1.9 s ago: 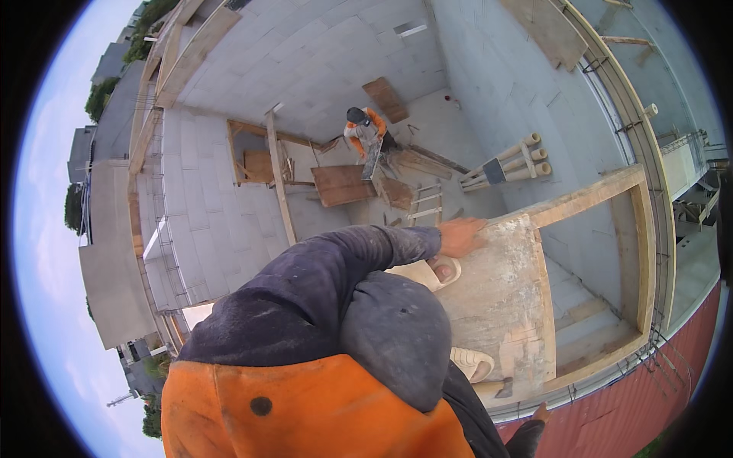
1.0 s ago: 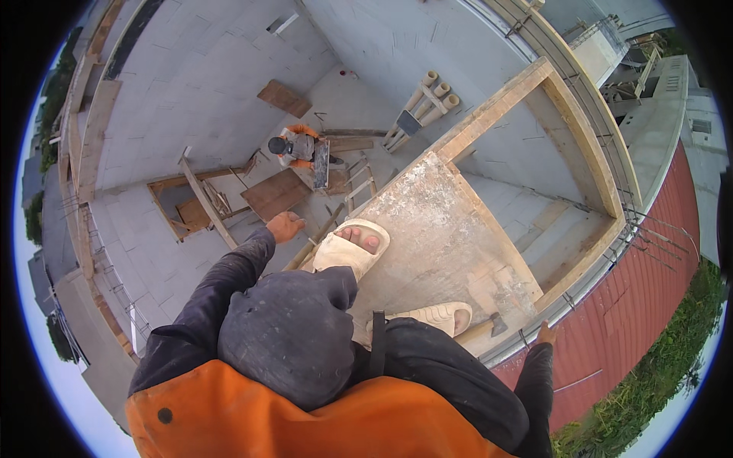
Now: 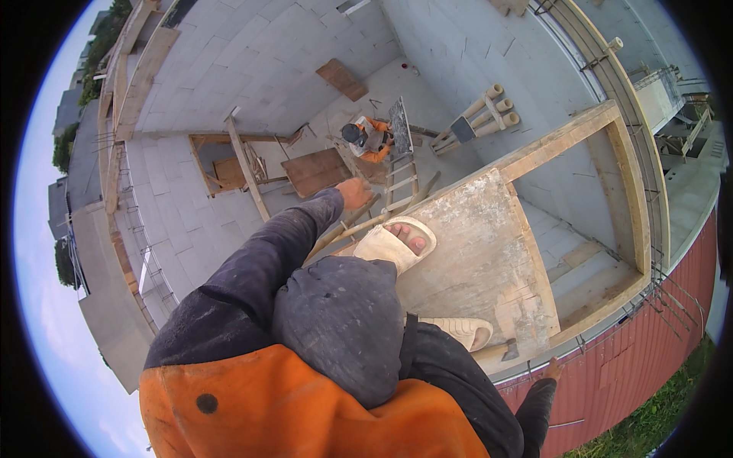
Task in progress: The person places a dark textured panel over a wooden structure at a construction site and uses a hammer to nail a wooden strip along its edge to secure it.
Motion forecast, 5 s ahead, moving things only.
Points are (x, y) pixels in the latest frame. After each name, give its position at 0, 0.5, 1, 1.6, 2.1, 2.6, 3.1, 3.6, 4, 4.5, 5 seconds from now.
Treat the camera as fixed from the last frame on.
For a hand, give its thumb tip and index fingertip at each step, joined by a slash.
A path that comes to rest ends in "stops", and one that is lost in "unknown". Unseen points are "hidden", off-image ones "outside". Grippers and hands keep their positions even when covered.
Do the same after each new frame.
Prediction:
plywood panel with dark speckled face: (401, 128) (401, 128) (401, 128) (401, 128) (421, 100) (400, 104) (364, 3) hidden (705, 293) (709, 316) (675, 290)
left hand: (370, 197)/(367, 193) (373, 195)/(369, 186) (378, 187)/(375, 172) (389, 167)/(378, 148) (409, 116)/(380, 121) (347, 111)/(342, 107) (195, 70)/(205, 44) unknown
right hand: (555, 355)/(563, 362) (551, 351)/(557, 360) (549, 350)/(555, 360) (551, 350)/(556, 359) (541, 348)/(549, 357) (551, 358)/(558, 366) (605, 325)/(612, 329) (611, 199)/(580, 181) (581, 251)/(576, 237) (549, 251)/(544, 245) unknown

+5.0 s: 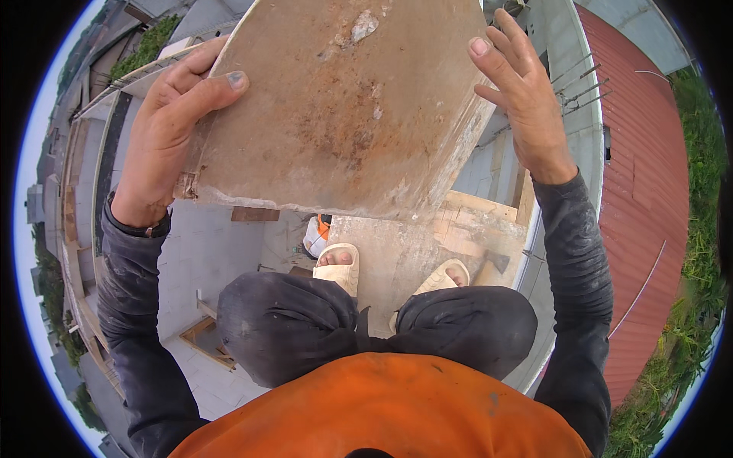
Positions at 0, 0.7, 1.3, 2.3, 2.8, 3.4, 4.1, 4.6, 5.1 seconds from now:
plywood panel with dark speckled face: (349, 97) (547, 132) (531, 123) (496, 125) (504, 129) (492, 116) (551, 104) (589, 99) (566, 97)
left hand: (235, 72)/(258, 42) (500, 173)/(479, 145) (408, 121)/(405, 119) (367, 135)/(361, 127) (355, 131)/(352, 123) (354, 55)/(341, 72) unknown
right hand: (483, 48)/(501, 23) (661, 162)/(644, 147) (650, 191)/(640, 177) (603, 170)/(598, 171) (594, 174)/(603, 179) (588, 180)/(574, 185) unknown

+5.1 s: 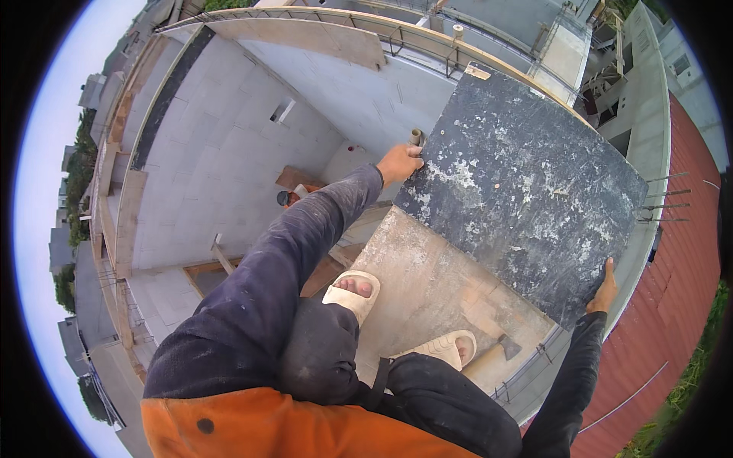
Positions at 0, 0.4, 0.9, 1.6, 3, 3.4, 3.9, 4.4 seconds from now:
plywood panel with dark speckled face: (527, 192) (530, 196) (530, 197) (529, 201) (545, 205) (543, 202) (530, 200) (533, 194)
wooden-handled hatchet: (490, 361) (490, 361) (490, 361) (490, 361) (520, 386) (513, 384) (578, 160) (543, 138)
left hand: (421, 162)/(421, 152) (430, 171)/(429, 154) (428, 159)/(426, 145) (423, 173)/(421, 157) (430, 185)/(424, 182) (428, 186)/(425, 184) (426, 191)/(427, 176) (425, 185)/(429, 168)
right hand: (611, 259)/(602, 259) (613, 266)/(602, 272) (613, 264)/(616, 282) (590, 284)/(603, 293) (486, 394)/(497, 404) (480, 393)/(490, 397) (528, 158)/(561, 137) (515, 146)/(533, 121)

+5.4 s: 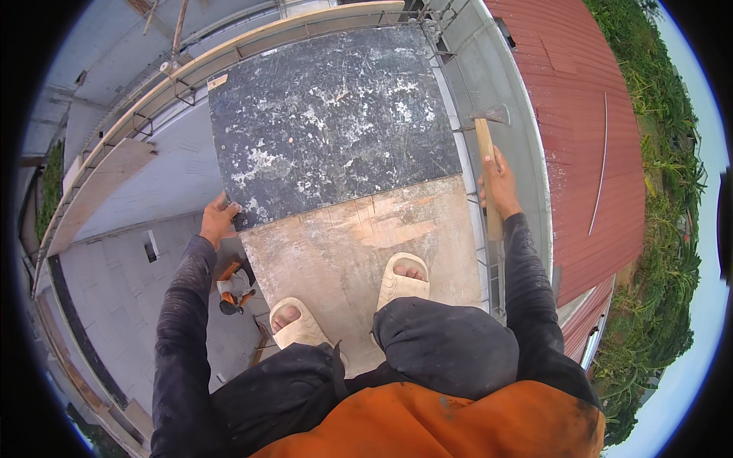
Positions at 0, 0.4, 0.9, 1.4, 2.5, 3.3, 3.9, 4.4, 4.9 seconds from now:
wooden-handled hatchet: (487, 158) (468, 182) (465, 189) (454, 187) (403, 178) (419, 176) (420, 169) (405, 182) (389, 211)
left hand: (237, 204)/(226, 192) (224, 210)/(217, 195) (235, 206)/(224, 195) (324, 188)/(323, 142) (354, 196)/(353, 128) (234, 241)/(234, 227) (268, 238)/(258, 226) (255, 210)/(252, 211) unknown
right hand: (485, 157)/(488, 147) (463, 201)/(479, 181) (460, 211)/(475, 188) (453, 213)/(467, 190) (410, 211)/(424, 186) (416, 202)/(431, 188) (435, 192)/(444, 187) (412, 196)/(426, 205) (393, 229)/(413, 216)

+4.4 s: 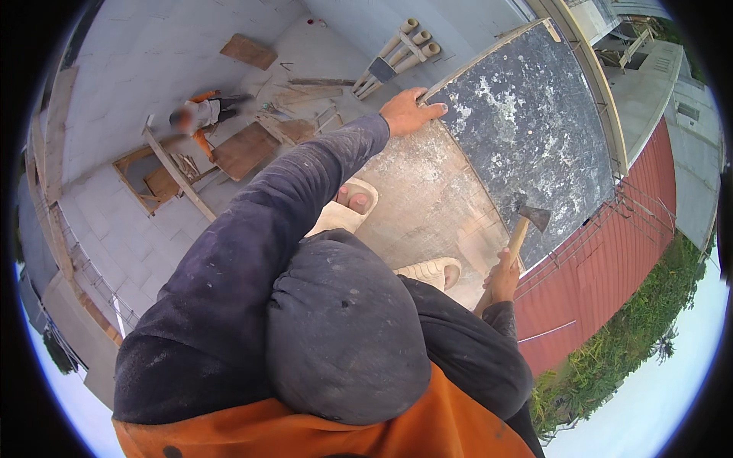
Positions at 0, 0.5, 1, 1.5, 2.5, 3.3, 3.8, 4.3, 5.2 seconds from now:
wooden-handled hatchet: (518, 240) (492, 237) (472, 239) stops
right hand: (507, 248)/(498, 257) (479, 246)/(490, 253) (495, 219)/(521, 195) (492, 123)/(521, 106) (416, 390)/(414, 390) (510, 276)/(517, 270) (505, 151)/(527, 124) (530, 151)/(532, 112) (525, 157)/(530, 111)

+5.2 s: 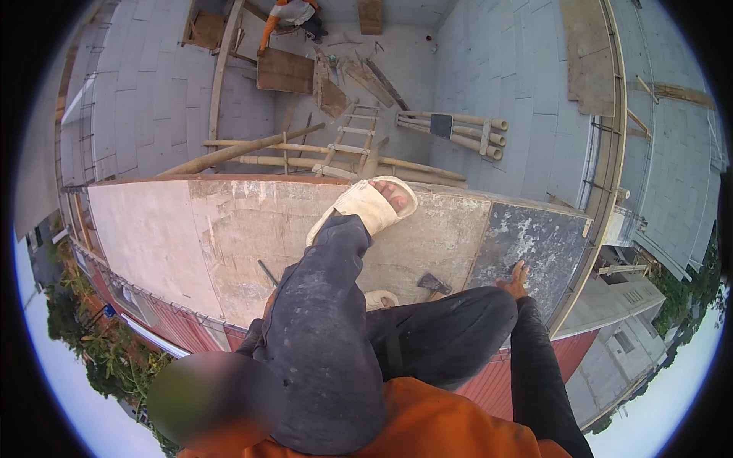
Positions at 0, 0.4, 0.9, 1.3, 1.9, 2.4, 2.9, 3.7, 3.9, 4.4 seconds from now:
clear plastic bag of nails: hidden hidden (273, 214) (419, 214) (443, 250) (429, 237) (431, 246) (439, 246) (440, 253) hidden
few loose nails: hidden hidden hidden hidden hidden hidden hidden hidden (444, 259) (455, 247)
left hand: (311, 285)/(302, 270) (414, 213)/(410, 197) (258, 220)/(257, 202) (403, 205)/(417, 187) (426, 249)/(441, 227) (422, 250)/(437, 231) (424, 250)/(440, 231) (428, 253)/(440, 231) (441, 247)/(448, 228) (466, 241)/(464, 254)
right hand: (493, 281)/(521, 259) (484, 283)/(515, 269) (485, 282)/(517, 267) (486, 278)/(515, 265) (443, 271)/(445, 268) (423, 247)/(426, 247) (425, 253)/(428, 255) (433, 259)/(434, 258) (445, 259)/(443, 256) (454, 251)/(458, 246)

